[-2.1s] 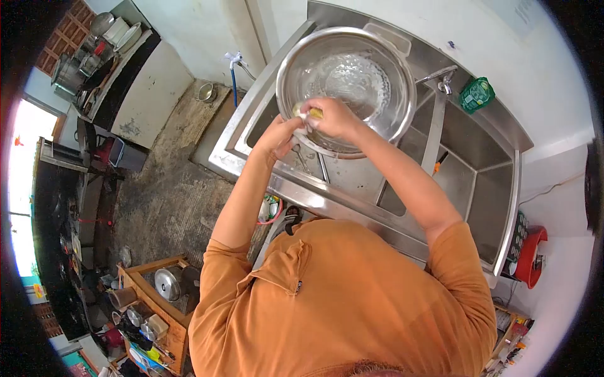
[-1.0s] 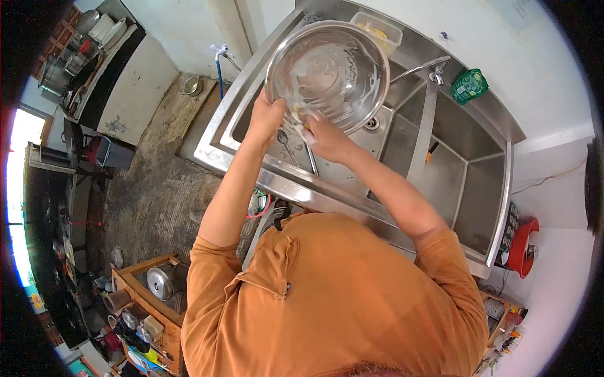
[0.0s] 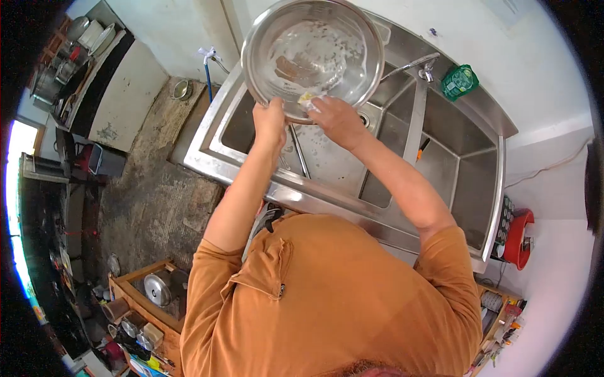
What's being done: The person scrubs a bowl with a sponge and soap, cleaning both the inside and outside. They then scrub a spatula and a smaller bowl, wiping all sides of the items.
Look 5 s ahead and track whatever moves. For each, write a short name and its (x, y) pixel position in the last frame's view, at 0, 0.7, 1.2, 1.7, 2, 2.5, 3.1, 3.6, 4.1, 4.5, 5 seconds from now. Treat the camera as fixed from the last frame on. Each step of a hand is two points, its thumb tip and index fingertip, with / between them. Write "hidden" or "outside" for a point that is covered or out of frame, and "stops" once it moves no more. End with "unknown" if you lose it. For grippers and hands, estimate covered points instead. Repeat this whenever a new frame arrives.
stainless steel mixing bowl: (312, 59) (316, 71) (310, 60) (306, 64) (317, 87) (327, 90) (310, 81) (311, 87) (319, 96) (333, 105) (304, 77)
soapy yellow sponge: (307, 100) (306, 105) (318, 92) (322, 100) (346, 91) (316, 73) (313, 91) (339, 72) (361, 52) (302, 44) (323, 68)
left hand: (279, 98)/(278, 89) (270, 98)/(270, 87) (269, 92)/(270, 83) (286, 100)/(285, 94) (271, 109)/(273, 95) (289, 115)/(287, 104) (279, 114)/(273, 101) (278, 120)/(276, 107) (282, 125)/(278, 115) (293, 127)/(291, 116) (270, 108)/(267, 102)
right hand: (323, 117)/(316, 109) (327, 121)/(318, 110) (330, 107)/(323, 99) (331, 116)/(325, 113) (352, 112)/(348, 99) (319, 90)/(307, 84) (321, 95)/(314, 90) (344, 87)/(342, 85) (364, 72)/(359, 56) (319, 64)/(305, 49) (324, 76)/(327, 65)

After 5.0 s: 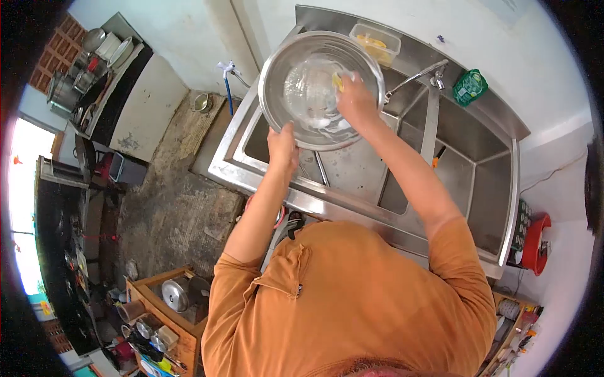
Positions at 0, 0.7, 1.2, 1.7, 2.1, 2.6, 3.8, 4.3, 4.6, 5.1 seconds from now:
stainless steel mixing bowl: (321, 90) (331, 86) (333, 112) (341, 128) (329, 102) (326, 89) (330, 114) (321, 92) (323, 91) (320, 98)
soapy yellow sponge: (339, 81) (321, 129) (343, 102) (346, 88) hidden hidden (327, 63) (375, 72) (346, 97) (345, 72)
left hand: (291, 120)/(288, 114) (288, 104)/(288, 102) (294, 123)/(304, 129) (304, 85)/(300, 108) (249, 73)/(274, 92) (266, 96)/(288, 90) (297, 104)/(302, 115) (275, 86)/(290, 87) (278, 84)/(291, 85) (272, 93)/(288, 92)
right hand: (340, 89)/(342, 78) (322, 141)/(323, 131) (342, 130)/(355, 111) (333, 105)/(358, 93) (384, 73)/(373, 81) (385, 80)/(365, 80) (335, 68)/(329, 62) (375, 85)/(376, 71) (348, 117)/(344, 98) (349, 89)/(345, 71)

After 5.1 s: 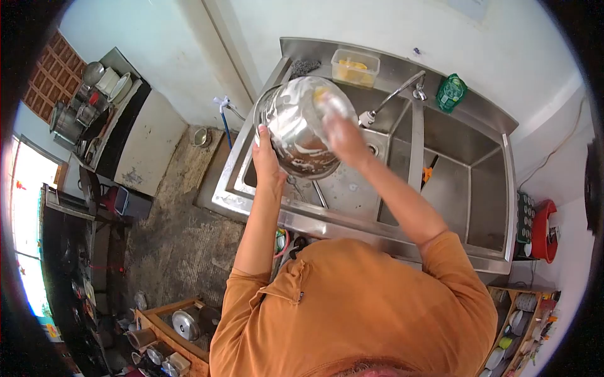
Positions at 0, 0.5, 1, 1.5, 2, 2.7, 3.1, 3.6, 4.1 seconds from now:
stainless steel mixing bowl: (305, 126) (300, 116) (308, 120) (318, 129) (314, 134) (315, 131) (305, 131) (309, 131) (308, 96)
soapy yellow sponge: (325, 100) (324, 116) (323, 132) (322, 147) (332, 154) (305, 107) (328, 119) (311, 169) (302, 137)
left hand: (262, 126)/(276, 123) (245, 129)/(262, 121) (252, 136)/(269, 129) (296, 132)/(286, 140) (289, 161)/(289, 159) (291, 165)/(290, 157) (279, 163)/(275, 151) (278, 154)/(277, 146) (277, 135)/(279, 130)
right hand: (330, 115)/(325, 99) (354, 98)/(346, 94) (358, 90)/(342, 98) (313, 152)/(320, 146) (342, 163)/(340, 158) (313, 127)/(308, 113) (326, 143)/(322, 135) (316, 189)/(313, 172) (322, 148)/(310, 141)

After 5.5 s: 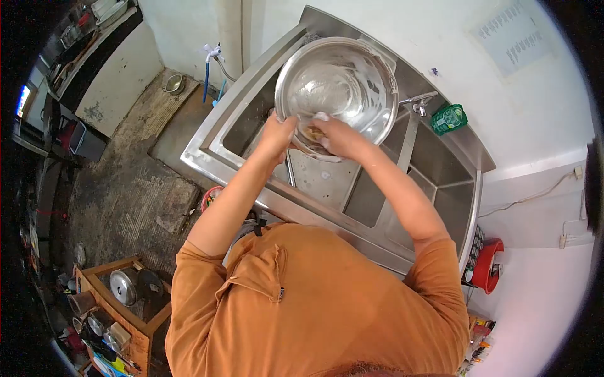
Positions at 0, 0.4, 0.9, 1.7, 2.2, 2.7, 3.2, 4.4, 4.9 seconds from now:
stainless steel mixing bowl: (336, 97) (333, 109) (320, 101) (340, 89) (334, 114) (332, 143) (331, 145) (322, 117) (327, 144)
soapy yellow sponge: (315, 130) (345, 91) (342, 131) (324, 125) (349, 141) (345, 118) (376, 118) (371, 139) (322, 159)
left hand: (295, 119)/(295, 113) (298, 129)/(300, 124) (285, 122)/(286, 112) (305, 111)/(300, 99) (284, 93)/(282, 85) (319, 93)/(304, 113) (336, 89)/(314, 111) (284, 78)/(299, 90) (302, 139)/(300, 145)
right hand: (325, 136)/(314, 127) (341, 106)/(335, 95) (337, 146)/(336, 136) (326, 140)/(321, 132) (349, 146)/(347, 140) (334, 123)/(345, 118) (352, 117)/(369, 128) (353, 123)/(359, 135) (326, 173)/(321, 164)

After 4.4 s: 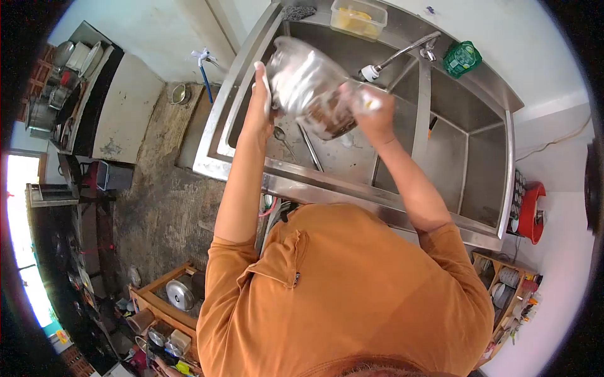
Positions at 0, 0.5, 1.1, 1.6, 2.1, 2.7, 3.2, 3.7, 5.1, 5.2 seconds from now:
stainless steel mixing bowl: (314, 90) (336, 114) (351, 117) (353, 119) (354, 125) stops
soapy yellow sponge: (370, 103) (332, 132) (340, 136) (344, 138) (343, 120) (360, 36) (368, 14) (389, 21) outside (381, 5)
long metal spatula: (306, 139) (306, 139) (301, 124) (299, 125) (310, 77) (340, 70) (357, 79) (343, 75) (385, 88) (381, 87)
left hand: (257, 66)/(281, 71) (309, 116)/(309, 122) (304, 124)/(299, 126) (303, 129)/(297, 127) (305, 72)/(310, 92) (329, 59)/(334, 78) (350, 75)/(350, 79) (341, 72)/(334, 84) (362, 92)/(365, 118) (360, 89)/(365, 116)
right hand: (344, 91)/(356, 101) (339, 146)/(332, 138) (344, 145)/(341, 140) (346, 151)/(343, 143) (341, 119)/(340, 119) (366, 55)/(367, 35) (356, 51)/(346, 23) (380, 14)/(382, 21) (382, 13)/(374, 4) (376, 20)/(370, 11)

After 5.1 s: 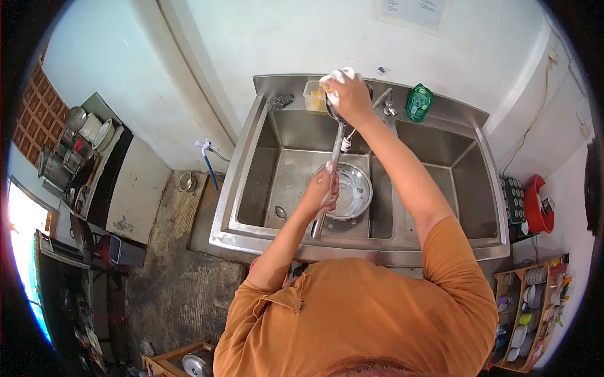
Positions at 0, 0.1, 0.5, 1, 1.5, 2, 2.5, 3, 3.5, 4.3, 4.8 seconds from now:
soapy yellow sponge: (332, 84) (327, 91) (344, 100) (337, 99) (351, 76) (351, 77) (331, 103) (320, 115) (312, 129) (307, 148) (303, 149)
long metal spatula: (336, 154) (332, 154) (321, 152) (322, 150) (332, 150) (331, 145) (326, 138) (323, 144) (315, 151) (295, 160) (283, 144)
left hand: (328, 161)/(336, 181) (326, 160)/(336, 179) (316, 157)/(327, 177) (317, 157)/(326, 179) (327, 160)/(332, 183) (325, 157)/(329, 180) (320, 143)/(328, 167) (324, 162)/(331, 175) (312, 160)/(321, 179) (278, 120)/(272, 113) (263, 120)/(263, 121)
right hand: (330, 96)/(323, 91) (327, 103)/(321, 98) (341, 116)/(334, 110) (339, 112)/(333, 105) (344, 81)/(345, 76) (343, 73)/(357, 73) (328, 110)/(329, 105) (320, 102)/(317, 102) (298, 121)/(302, 127) (294, 154)/(300, 153) (291, 155)/(295, 151)

